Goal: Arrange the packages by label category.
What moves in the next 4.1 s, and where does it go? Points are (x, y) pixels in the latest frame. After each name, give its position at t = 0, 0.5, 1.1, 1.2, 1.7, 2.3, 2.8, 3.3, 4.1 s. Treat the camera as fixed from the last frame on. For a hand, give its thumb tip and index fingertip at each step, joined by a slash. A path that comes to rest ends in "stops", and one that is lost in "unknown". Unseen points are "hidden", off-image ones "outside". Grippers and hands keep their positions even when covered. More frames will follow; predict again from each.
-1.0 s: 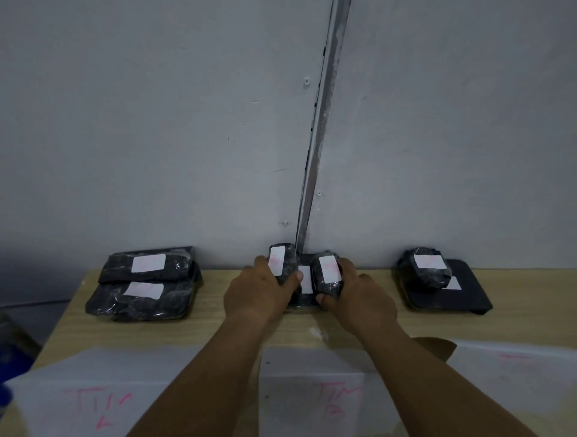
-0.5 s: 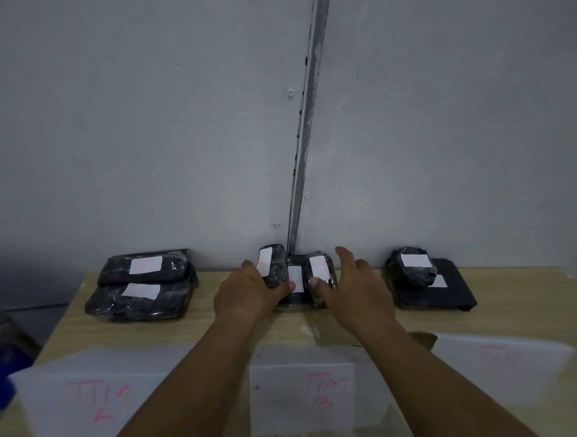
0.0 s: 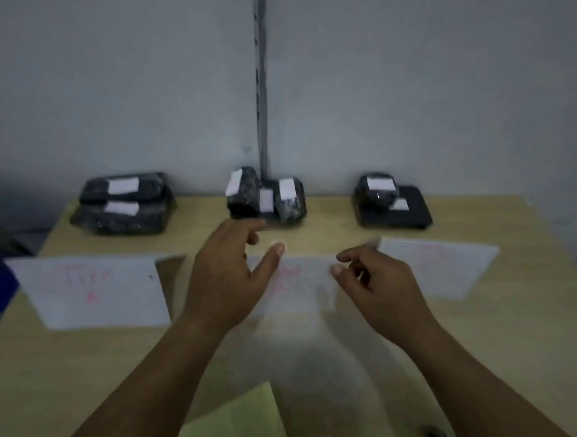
long thin black package with white label: hidden outside outside outside outside (124, 257) (108, 203) (124, 215) (115, 214)
left hand: (281, 242)/(267, 224) outside outside outside outside (62, 266)/(58, 249) (72, 204)/(63, 200) (88, 212)/(85, 205) (327, 381)/(319, 372)
right hand: (334, 264)/(336, 258) outside outside outside outside (151, 258)/(147, 250) (125, 199)/(128, 196) (137, 208)/(143, 202) (389, 342)/(390, 341)

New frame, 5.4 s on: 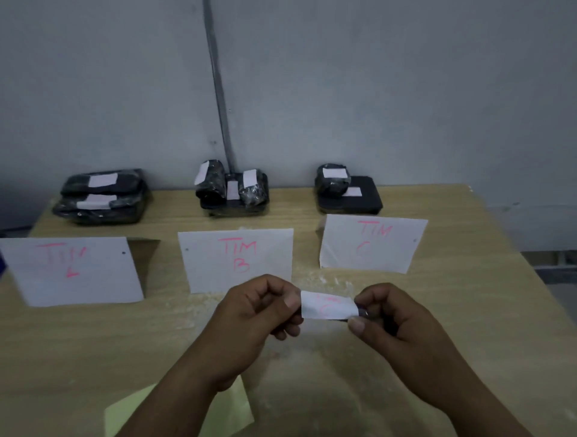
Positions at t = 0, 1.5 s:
short thin black package with white label: (330, 306) (373, 181)
left hand: (294, 298)/(300, 304) (364, 169)/(363, 166)
right hand: (349, 328)/(354, 308) (378, 190)/(381, 190)

